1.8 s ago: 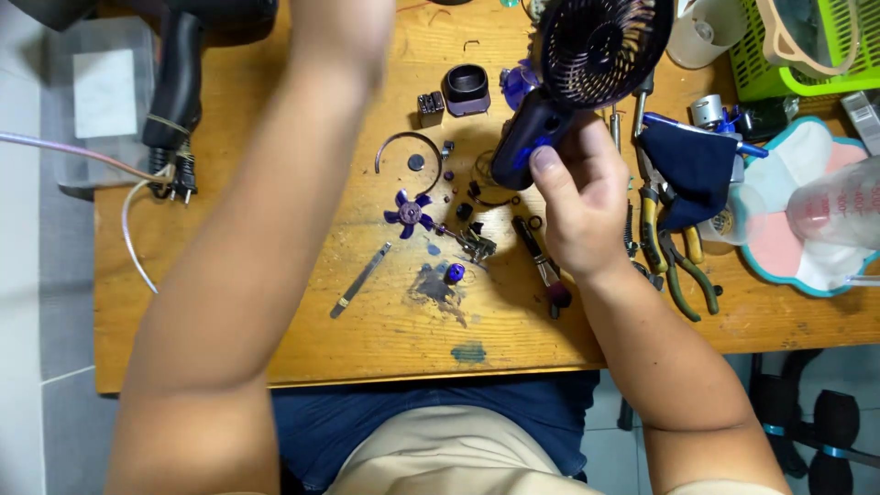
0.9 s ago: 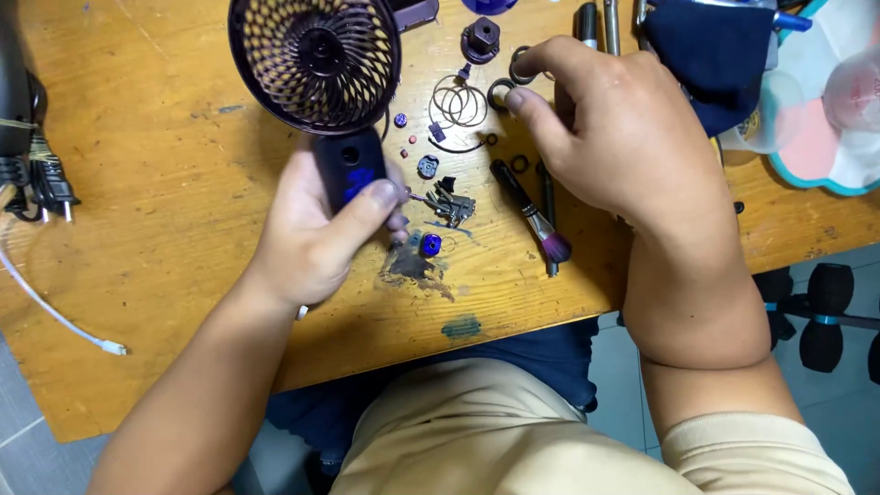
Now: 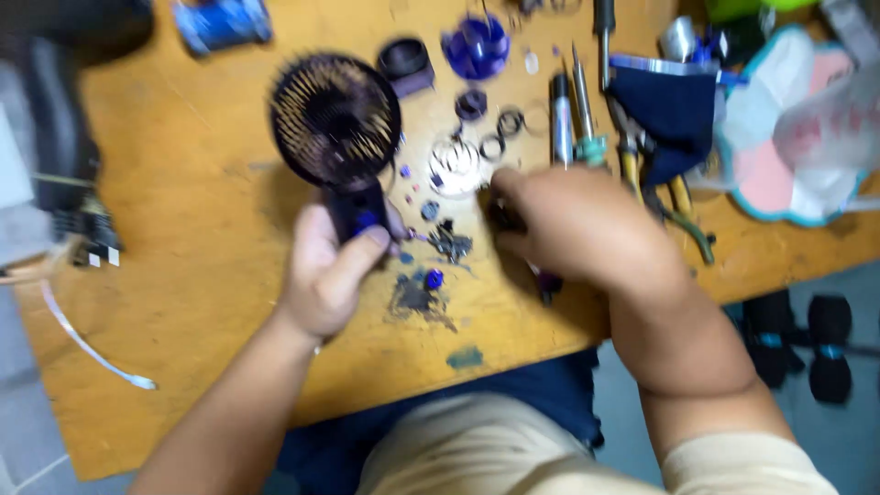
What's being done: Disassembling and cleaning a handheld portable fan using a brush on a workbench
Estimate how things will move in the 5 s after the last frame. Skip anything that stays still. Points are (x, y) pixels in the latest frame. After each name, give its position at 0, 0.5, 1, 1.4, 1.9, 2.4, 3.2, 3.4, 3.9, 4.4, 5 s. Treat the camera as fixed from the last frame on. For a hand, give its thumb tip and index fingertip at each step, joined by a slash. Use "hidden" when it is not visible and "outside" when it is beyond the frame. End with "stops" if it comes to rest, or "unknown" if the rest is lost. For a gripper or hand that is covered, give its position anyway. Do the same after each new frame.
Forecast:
dark purple handheld fan: (346, 154) (362, 135) (352, 137) (338, 133) (358, 141) (376, 137) (367, 143) (348, 136) (360, 147) (352, 148) (350, 159)
black makeup brush with purple bristles: (524, 250) (450, 205) (450, 223) (446, 232) (435, 266) (484, 225) (444, 237) (433, 279) (441, 240) (426, 296) (436, 281)
left hand: (383, 228)/(396, 220) (342, 189)/(384, 173) (371, 194)/(381, 151) (377, 210)/(352, 152) (377, 208)/(354, 152) (376, 208)/(362, 154) (337, 193)/(388, 209) (314, 182)/(374, 189) (353, 189)/(376, 193) (336, 181)/(374, 199) (367, 216)/(367, 186)
right hand: (508, 240)/(507, 193) (461, 227)/(457, 202) (457, 243)/(477, 219) (447, 258)/(439, 226) (445, 293)/(425, 256) (486, 268)/(470, 228) (449, 270)/(428, 239) (437, 296)/(414, 268) (437, 278)/(414, 250) (429, 313)/(404, 289) (444, 302)/(418, 276)

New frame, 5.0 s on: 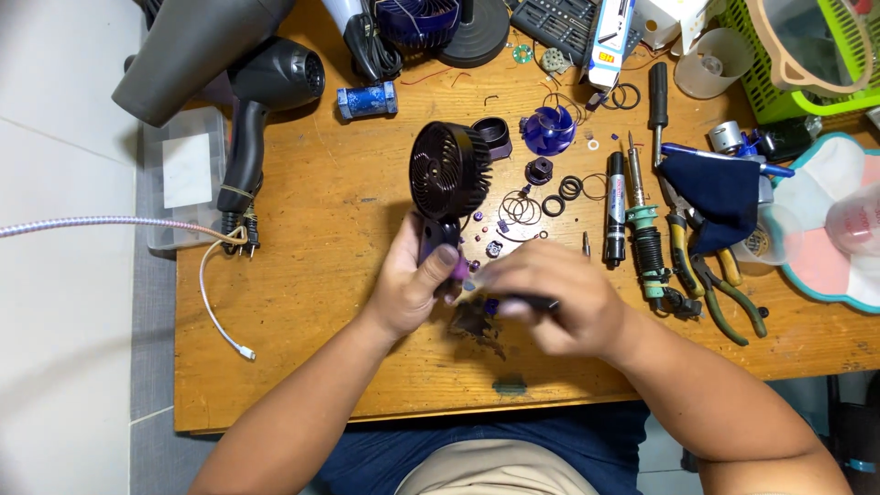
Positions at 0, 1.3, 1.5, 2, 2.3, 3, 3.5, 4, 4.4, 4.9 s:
dark purple handheld fan: (445, 201) (465, 198) (463, 199) (457, 199) (450, 200) (458, 206) (452, 203) (458, 206) (462, 201) (463, 200)
black makeup brush with purple bristles: (503, 293) (486, 309) (514, 269) (492, 300) (495, 288) (492, 300) (517, 276) (517, 273) (532, 268) (526, 273)
left hand: (452, 244)/(452, 224) (439, 224)/(470, 243) (432, 219)/(478, 220) (447, 233)/(459, 211) (444, 231)/(448, 212) (452, 230)/(454, 214) (453, 226)/(451, 205) (459, 227)/(455, 204) (457, 228)/(460, 213) (464, 231)/(461, 206)
right hand: (508, 309)/(489, 290) (493, 324)/(473, 307) (510, 300)/(489, 280) (496, 318)/(472, 295) (497, 314)/(476, 288) (489, 313)/(478, 297) (501, 281)/(513, 265) (504, 282)/(511, 266) (519, 292)/(535, 258) (508, 292)/(520, 262)

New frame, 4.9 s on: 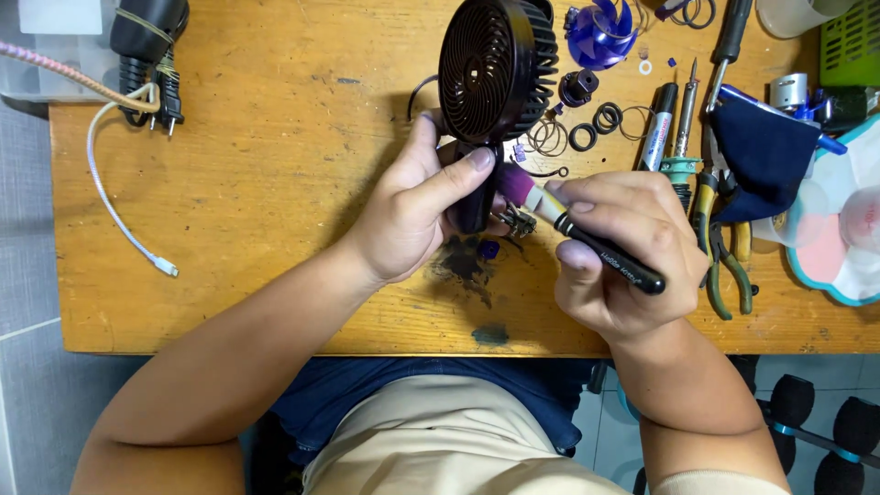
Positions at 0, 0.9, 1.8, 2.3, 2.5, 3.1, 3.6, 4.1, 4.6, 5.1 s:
dark purple handheld fan: (488, 110) (488, 110) (487, 120) (486, 116) (485, 111) (498, 128) (508, 131) (502, 125) (502, 119) (494, 111)
black makeup brush with purple bristles: (576, 230) (581, 229) (578, 237) (589, 250) (552, 272) (594, 243) (598, 242) (568, 258) (598, 252) (568, 229)
left hand: (485, 153)/(479, 117) (488, 154)/(479, 121) (486, 165)/(481, 133) (484, 158)/(478, 118) (476, 159)/(475, 135) (472, 157)/(497, 164) (458, 146)/(494, 180) (453, 137)/(506, 195) (475, 159)/(498, 198) (457, 139)/(487, 184)
right hand: (553, 253)/(563, 212) (558, 256)/(561, 212) (559, 256)/(555, 219) (577, 268)/(572, 233) (540, 275)/(539, 260) (576, 258)/(574, 224) (588, 257)/(585, 222) (566, 271)/(561, 237) (596, 285)/(583, 225) (542, 242)/(538, 204)

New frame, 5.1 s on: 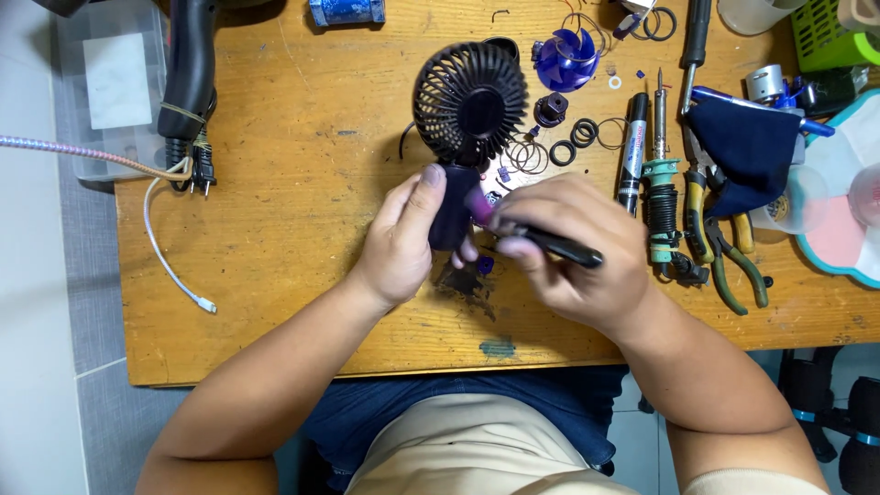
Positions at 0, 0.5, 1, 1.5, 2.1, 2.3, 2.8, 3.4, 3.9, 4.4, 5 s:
dark purple handheld fan: (466, 140) (463, 141) (437, 124) (458, 135) (464, 143) (466, 141) (477, 145) (473, 145) (454, 134) (423, 123) (406, 139)
black makeup brush with purple bristles: (532, 235) (528, 247) (531, 265) (549, 244) (544, 247) (544, 246) (564, 231) (548, 250) (536, 277) (544, 265) (533, 266)
left hand: (434, 168)/(471, 204) (433, 166)/(479, 203) (411, 159)/(467, 177) (421, 163)/(476, 181) (428, 168)/(475, 201) (431, 168)/(470, 208) (440, 170)/(482, 204) (437, 168)/(489, 193) (422, 155)/(481, 171) (424, 163)/(453, 146) (432, 172)/(472, 168)
right hand: (507, 248)/(506, 216) (507, 255)/(502, 231) (501, 275)/(493, 243) (525, 250)/(517, 229) (523, 252)/(512, 228) (525, 251)/(513, 228) (541, 237)/(533, 209) (526, 258)/(520, 228) (505, 289)/(500, 257) (527, 279)/(526, 235) (505, 282)/(509, 238)

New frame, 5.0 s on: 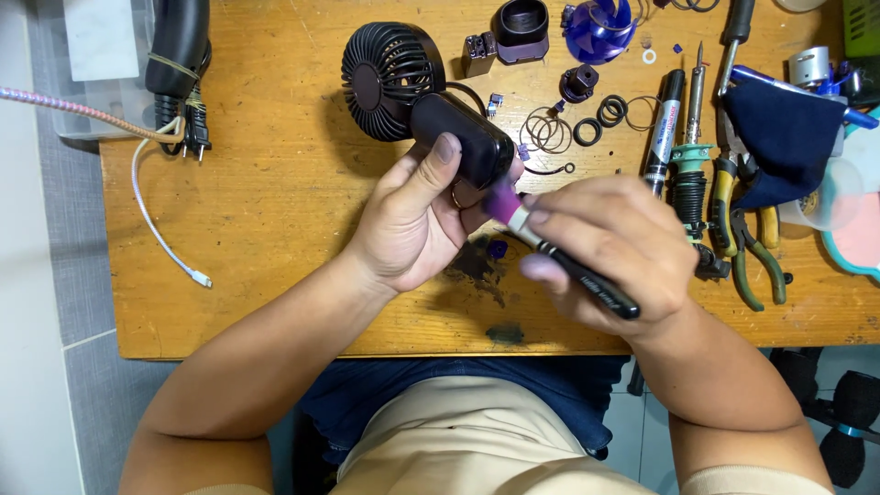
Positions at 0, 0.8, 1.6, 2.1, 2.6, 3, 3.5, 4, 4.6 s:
dark purple handheld fan: (421, 107) (418, 125) (468, 158) (503, 174) (489, 166) (499, 172) (497, 170) (495, 169) (507, 173)
black makeup brush with purple bristles: (557, 254) (535, 265) (581, 260) (631, 244) (641, 235) (622, 286) (565, 298) (598, 293) (588, 244)
left hand: (450, 145)/(491, 142) (476, 166)/(500, 162) (488, 249)/(511, 202) (497, 253)/(526, 219) (496, 240)/(529, 210) (504, 238)/(525, 205) (504, 234)/(524, 185) (503, 231)/(520, 206) (513, 239)/(531, 203)
right hand: (526, 271)/(532, 223) (501, 280)/(502, 237) (557, 275)/(545, 241) (620, 256)/(611, 208) (628, 246)/(620, 199) (610, 308)/(575, 273) (541, 323)/(536, 271) (585, 323)/(550, 258) (563, 266)/(554, 219)

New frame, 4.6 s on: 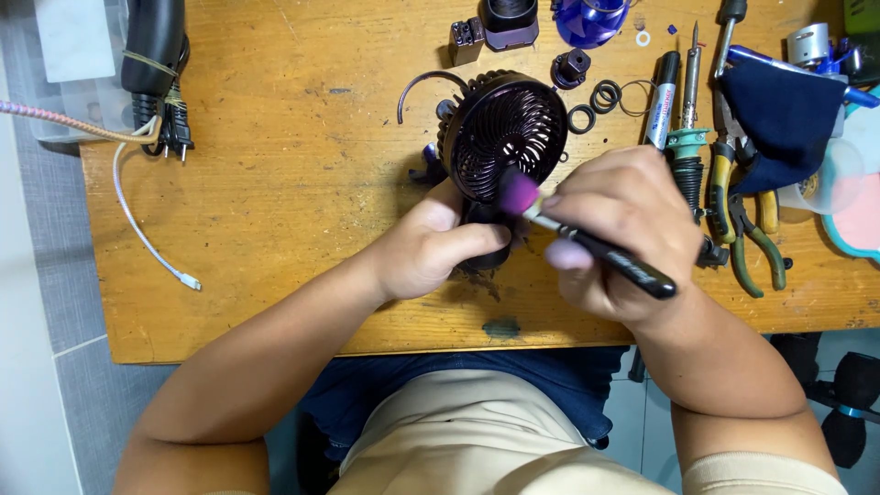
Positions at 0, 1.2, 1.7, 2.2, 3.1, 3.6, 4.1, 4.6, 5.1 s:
dark purple handheld fan: (498, 165) (499, 158) (512, 148) (506, 142) (476, 151) (479, 147) (490, 133) (458, 143) (460, 146)
black makeup brush with purple bristles: (580, 237) (597, 218) (649, 219) (613, 214) (619, 228) (600, 238) (608, 224) (612, 220) (598, 228)
left hand: (506, 233)/(524, 195) (489, 224)/(485, 160) (475, 201)/(493, 148) (465, 198)/(484, 124) (431, 137)/(460, 100) (435, 146)/(455, 105) (444, 144)/(459, 97) (442, 142)/(466, 90) (451, 150)/(463, 91)
right hand: (555, 260)/(545, 211) (585, 227)/(568, 190) (644, 230)/(618, 181) (609, 222)/(584, 184) (617, 249)/(591, 196) (585, 254)/(565, 210) (606, 247)/(578, 196) (605, 239)/(580, 193) (582, 240)/(558, 205)

